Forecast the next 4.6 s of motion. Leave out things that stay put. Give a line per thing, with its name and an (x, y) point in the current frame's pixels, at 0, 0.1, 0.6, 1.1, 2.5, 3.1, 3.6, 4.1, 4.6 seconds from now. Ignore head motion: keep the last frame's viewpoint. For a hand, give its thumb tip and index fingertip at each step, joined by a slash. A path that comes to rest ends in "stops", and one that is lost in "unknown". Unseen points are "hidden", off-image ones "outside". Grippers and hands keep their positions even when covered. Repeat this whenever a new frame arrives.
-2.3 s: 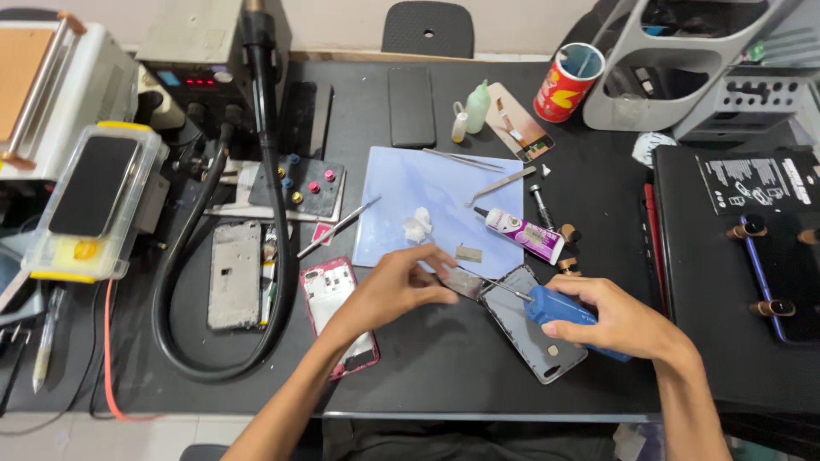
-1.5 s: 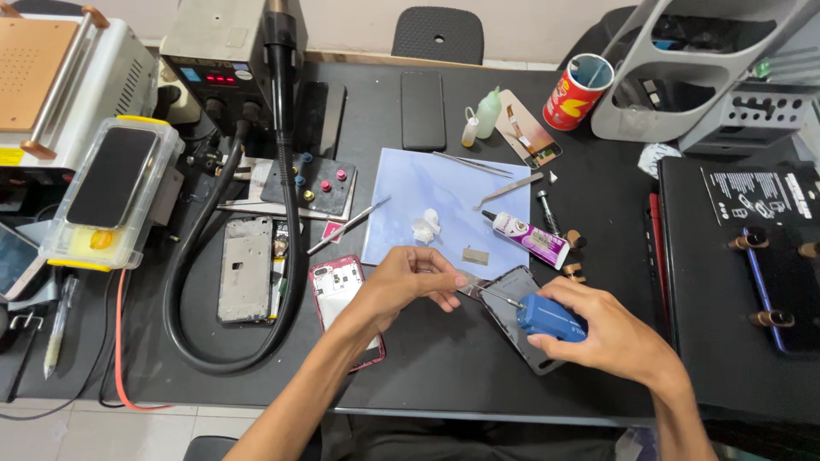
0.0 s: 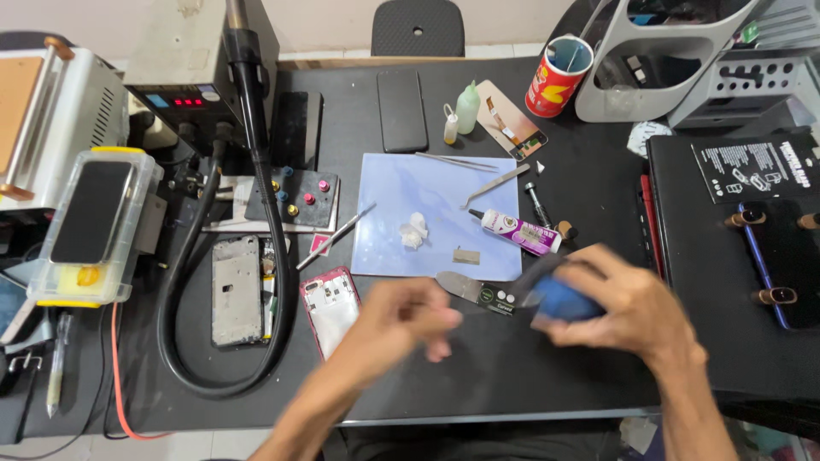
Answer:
blue electric glue remover tool: (566, 300) (629, 263) (551, 299) (554, 303) (525, 310) (502, 304) stops
grey translucent phone back cover: (538, 275) (606, 237) (529, 276) (521, 281) (475, 311) (419, 230) (424, 235) (432, 238) (432, 240)
left hand: (452, 305)/(440, 314) (395, 272)/(389, 281) (453, 303)/(443, 292) (451, 307)/(440, 310) (471, 301)/(480, 290) (393, 231)/(407, 243) (397, 236)/(415, 238) (403, 238)/(422, 240) (403, 239)/(424, 241)
right hand: (556, 319)/(568, 276) (586, 286)/(610, 247) (528, 323)/(540, 277) (531, 331)/(539, 281) (508, 315)/(502, 286) (485, 323)/(494, 282) (484, 325)/(492, 287) (487, 326)/(493, 287) (486, 327)/(493, 294)

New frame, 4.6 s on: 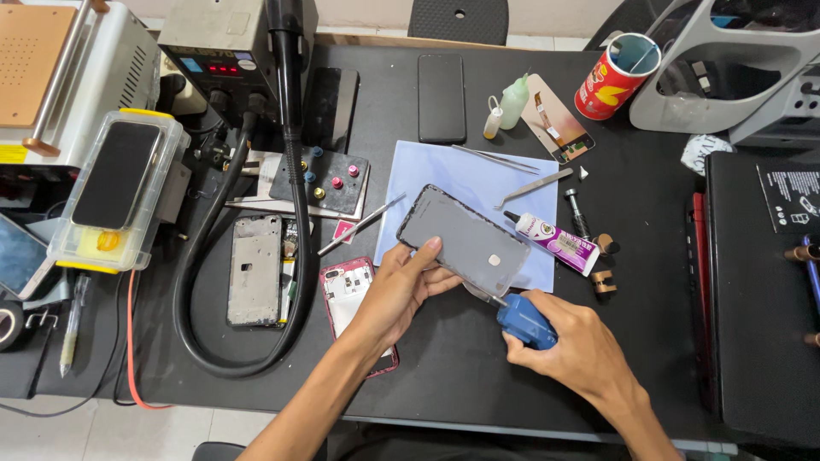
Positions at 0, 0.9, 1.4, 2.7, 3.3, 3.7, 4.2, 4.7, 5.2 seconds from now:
grey translucent phone back cover: (464, 242) (466, 241) (469, 246) (474, 255) stops
left hand: (434, 238)/(454, 242) (437, 240)/(458, 243) (436, 244)/(462, 248) (440, 255)/(449, 242) (444, 257)/(453, 248) (440, 254)/(449, 245) (443, 258)/(452, 246) stops

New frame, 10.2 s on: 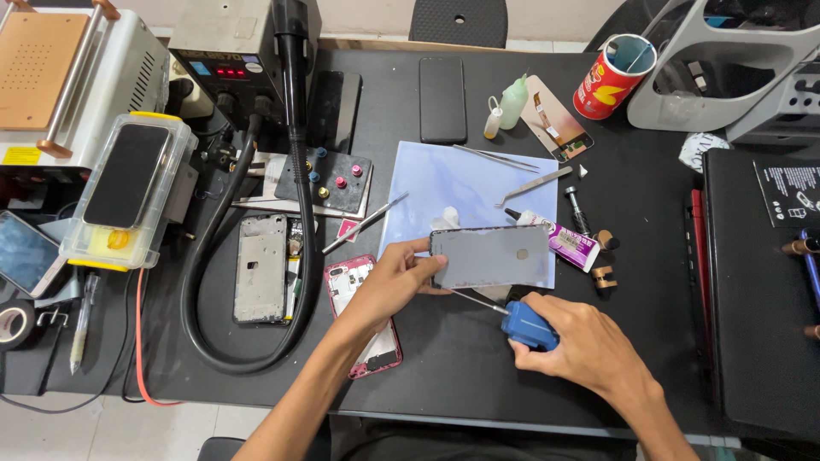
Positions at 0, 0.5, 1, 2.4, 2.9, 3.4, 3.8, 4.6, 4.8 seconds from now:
blue electric glue remover tool: (529, 327) (534, 327) (534, 328) (531, 327) (545, 313) (532, 316) stops
grey translucent phone back cover: (489, 256) (491, 257) (493, 256) (492, 250) (475, 210) (409, 209) stops
left hand: (443, 258)/(456, 254) (447, 260)/(458, 251) (448, 258)/(459, 251) (448, 253)/(457, 250) (434, 244)/(441, 226) (430, 252)/(436, 219) stops
right hand: (511, 347)/(524, 313) (515, 347)/(531, 317) (516, 347)/(530, 315) (514, 345)/(529, 313) (525, 332)/(533, 295) (514, 333)/(527, 295) stops

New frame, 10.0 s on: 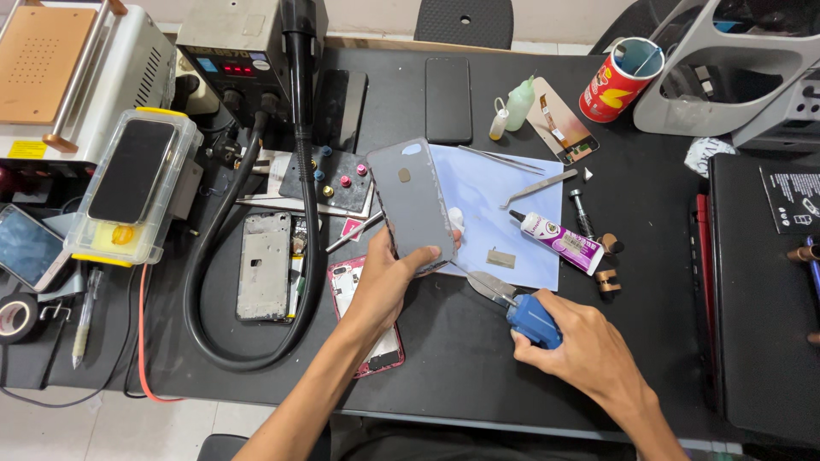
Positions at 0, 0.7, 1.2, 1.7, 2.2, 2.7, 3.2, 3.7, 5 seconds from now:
blue electric glue remover tool: (534, 321) (531, 326) (532, 328) (529, 330) (532, 330) (529, 335) (528, 338) (530, 338) (538, 332)
grey translucent phone back cover: (411, 206) (418, 213) (430, 218) (433, 221) (432, 220) (442, 227) (449, 234) (447, 233) (433, 215)
left hand: (435, 252)/(438, 219) (437, 259)/(444, 226) (442, 266)/(447, 226) (445, 268)/(447, 228) (445, 269)/(447, 225) (445, 277)/(449, 232) (444, 286)/(452, 238) (444, 285)/(448, 237) (435, 269)/(444, 225)
right hand: (515, 336)/(534, 309) (515, 344)/(528, 316) (519, 348)/(526, 313) (515, 351)/(524, 317) (515, 350)/(527, 317) (513, 355)/(528, 325) (510, 360)/(521, 326) (510, 360)/(525, 326) (522, 351)/(530, 307)

